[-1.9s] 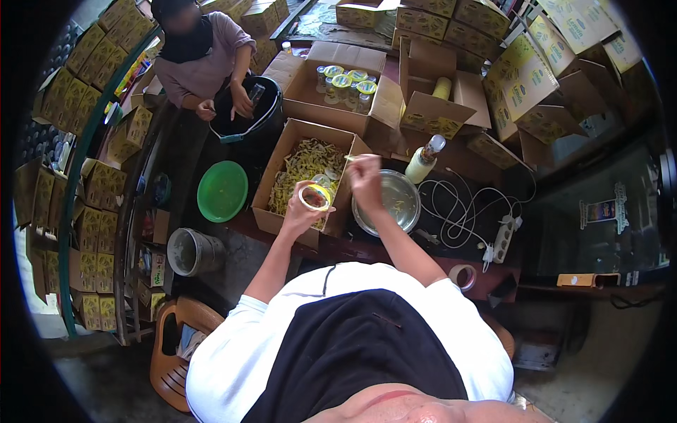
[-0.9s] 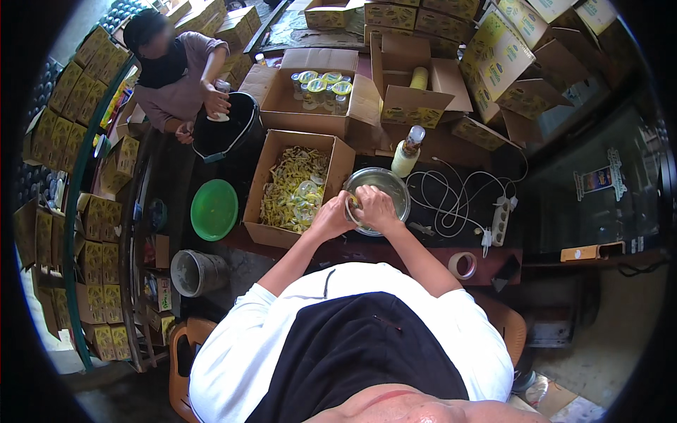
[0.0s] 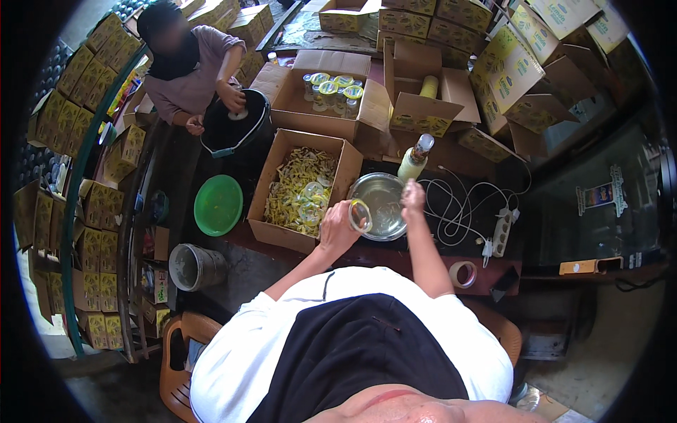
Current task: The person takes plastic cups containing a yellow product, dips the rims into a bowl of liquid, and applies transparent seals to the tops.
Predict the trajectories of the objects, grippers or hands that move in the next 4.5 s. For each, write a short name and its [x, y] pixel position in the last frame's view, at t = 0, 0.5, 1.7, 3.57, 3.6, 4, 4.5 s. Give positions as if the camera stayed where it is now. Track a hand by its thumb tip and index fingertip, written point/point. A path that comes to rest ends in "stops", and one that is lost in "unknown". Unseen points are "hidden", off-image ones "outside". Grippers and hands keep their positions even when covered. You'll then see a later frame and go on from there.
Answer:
clear plastic cup with yellow rim remnants: [358, 216] [292, 199] [322, 211] [347, 214] [348, 214] [351, 212] [355, 207]
small metal cutter blade: [421, 235] [421, 235] [418, 232] [361, 212] [361, 212] [368, 210] [376, 207]
left hand: [364, 222]/[354, 206] [306, 207]/[287, 191] [331, 219]/[320, 203] [357, 222]/[345, 204] [357, 222]/[345, 205] [359, 222]/[353, 205] [359, 220]/[356, 198]
right hand: [412, 180]/[407, 183] [349, 168]/[352, 158] [424, 231]/[425, 227] [375, 220]/[369, 213] [375, 219]/[369, 213] [379, 218]/[373, 213] [385, 216]/[382, 211]

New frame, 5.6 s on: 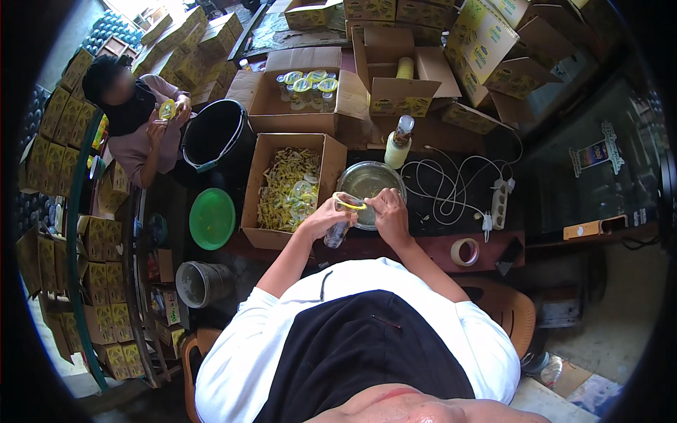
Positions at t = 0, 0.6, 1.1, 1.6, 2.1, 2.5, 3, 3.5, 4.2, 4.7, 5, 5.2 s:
clear plastic cup with yellow rim remnants: [344, 213] [337, 197] [350, 214] [350, 212] [350, 206] [351, 207] [350, 205] [358, 209] [360, 209] [352, 204] [358, 211] [352, 207]
small metal cutter blade: [362, 201] [382, 201] [375, 200] [368, 214] [371, 200] [364, 201] [370, 199] hidden hidden [364, 200] stops
left hand: [356, 217]/[355, 205] [344, 213]/[328, 179] [352, 212]/[348, 208] [354, 212]/[352, 213] [351, 211]/[352, 207] [351, 210]/[352, 207] [349, 205]/[350, 202] [359, 212]/[360, 208] [358, 211]/[360, 206] [352, 206]/[355, 200] [355, 212]/[357, 207] [349, 207]/[348, 203]
right hand: [374, 207]/[369, 203] [387, 211]/[388, 204] [372, 206]/[373, 199] [368, 219]/[367, 212] [370, 205]/[370, 201] [365, 204]/[365, 201] [369, 204]/[369, 198] [367, 201]/[367, 196] [368, 201]/[368, 195] [366, 205]/[365, 201] [367, 202]/[367, 197] [367, 208]/[366, 203]

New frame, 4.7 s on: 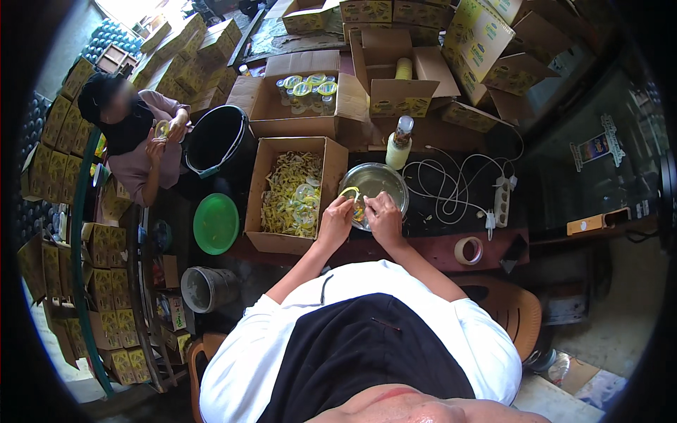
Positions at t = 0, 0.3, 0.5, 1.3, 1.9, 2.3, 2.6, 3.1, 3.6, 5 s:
small metal cutter blade: [366, 201] [368, 203] [369, 204] [367, 208] [371, 208] [372, 205] [373, 203] [374, 200] [380, 196] [379, 196]
right hand: [367, 206]/[367, 201] [369, 203]/[369, 198] [369, 209]/[368, 204] [371, 213]/[368, 205] [372, 211]/[370, 205] [365, 209]/[364, 202] [368, 203]/[368, 197] [375, 207]/[375, 202] [381, 202]/[380, 197] [380, 201]/[380, 196]

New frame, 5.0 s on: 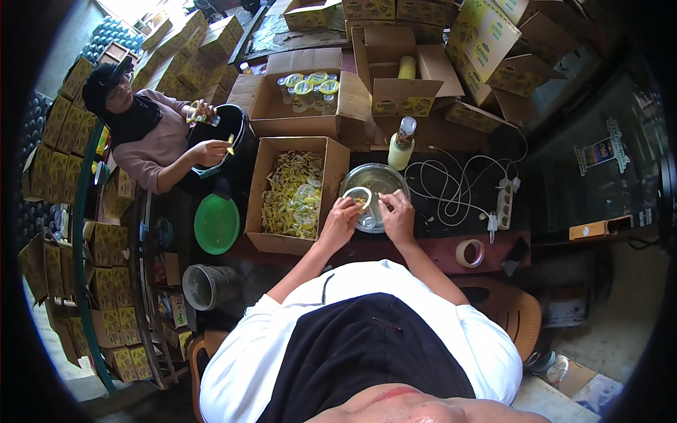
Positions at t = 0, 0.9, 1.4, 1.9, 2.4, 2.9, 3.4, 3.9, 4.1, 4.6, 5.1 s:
clear plastic cup with yellow rim remnants: [360, 204] [368, 202] [354, 197] [343, 201] [303, 204] [308, 212] [289, 195] [381, 126] [406, 120] [407, 135] [406, 129]
small metal cutter blade: [381, 198] [382, 200] [386, 197] [393, 196] [386, 209] [379, 214] [369, 218] [408, 246] [425, 269] [436, 276] [441, 236]
left hand: [356, 214]/[364, 206] [368, 213]/[357, 181] [360, 212]/[350, 191] [353, 199]/[342, 189] [283, 194]/[305, 193] [296, 200]/[315, 205] [281, 191]/[294, 192] [370, 135]/[365, 118] [399, 118]/[406, 110] [404, 136]/[408, 132] [412, 135]/[405, 95]
right hand: [381, 203]/[382, 198] [377, 205]/[380, 205] [389, 202]/[389, 198] [397, 203]/[398, 197] [393, 217]/[394, 213] [388, 223]/[387, 218] [376, 228]/[377, 222] [410, 257]/[413, 254] [422, 279]/[427, 276] [433, 284]/[436, 283] [442, 245]/[444, 242]

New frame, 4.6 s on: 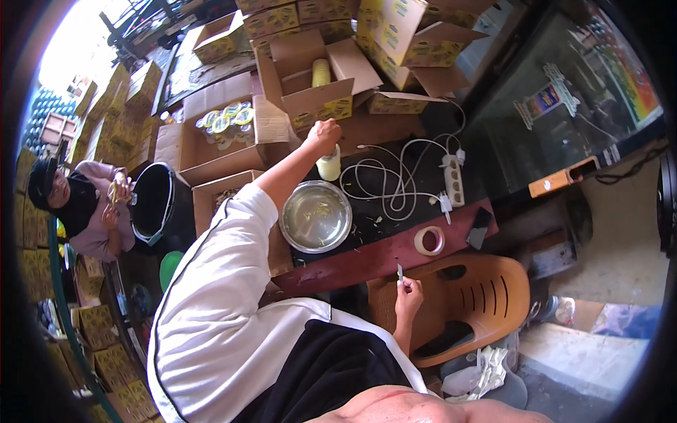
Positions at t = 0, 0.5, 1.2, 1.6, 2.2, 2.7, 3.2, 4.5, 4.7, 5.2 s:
small metal cutter blade: [400, 273] [392, 234] [313, 226] [356, 269] [346, 292] [328, 269] [299, 238] [231, 245] [259, 227] [282, 210]
plastic drink cup with yellow printed lid: [244, 118] [244, 118] [244, 118] [244, 118] [244, 122] [193, 151] [214, 261] [233, 244] [251, 231] [296, 209]
left hand: [326, 145]/[330, 139] [330, 144]/[312, 105] [230, 208]/[228, 200] [256, 137]/[251, 133] [253, 131]/[243, 128] [189, 159]/[192, 160] [227, 275]/[231, 246] [257, 249]/[246, 225] [273, 242]/[264, 212] [309, 219]/[292, 194]
right hand: [400, 282]/[403, 279] [396, 242]/[397, 238] [323, 233]/[320, 228] [359, 279]/[360, 274] [347, 301]/[349, 298] [332, 278]/[334, 274] [308, 243]/[306, 240] [244, 247]/[234, 245] [269, 229]/[263, 226] [292, 208]/[291, 207]

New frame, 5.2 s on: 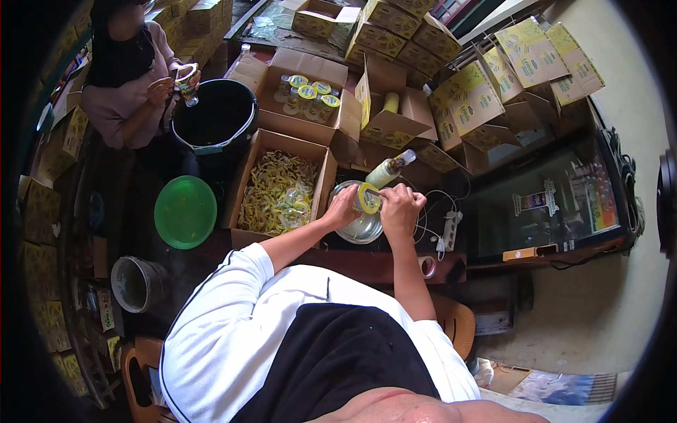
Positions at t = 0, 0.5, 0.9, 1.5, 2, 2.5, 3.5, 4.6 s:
small metal cutter blade: [373, 192] [367, 198] [391, 206] [377, 228] [374, 239] [373, 252] [370, 251] [346, 238]
plastic drink cup with yellow printed lid: [367, 198] [361, 198] [353, 188] [217, 124] [221, 131] [219, 131] [208, 123] [247, 121]
left hand: [360, 211]/[359, 185] [359, 211]/[356, 188] [358, 204]/[353, 178] [228, 138]/[205, 126] [230, 139]/[213, 143] [225, 136]/[213, 142] [208, 129]/[201, 119] [245, 141]/[238, 117]
right hand: [384, 195]/[383, 194] [380, 201]/[377, 201] [399, 213]/[399, 210] [382, 233]/[383, 230] [381, 245]/[382, 242] [379, 259]/[380, 255] [376, 257]/[377, 253] [352, 245]/[353, 241]

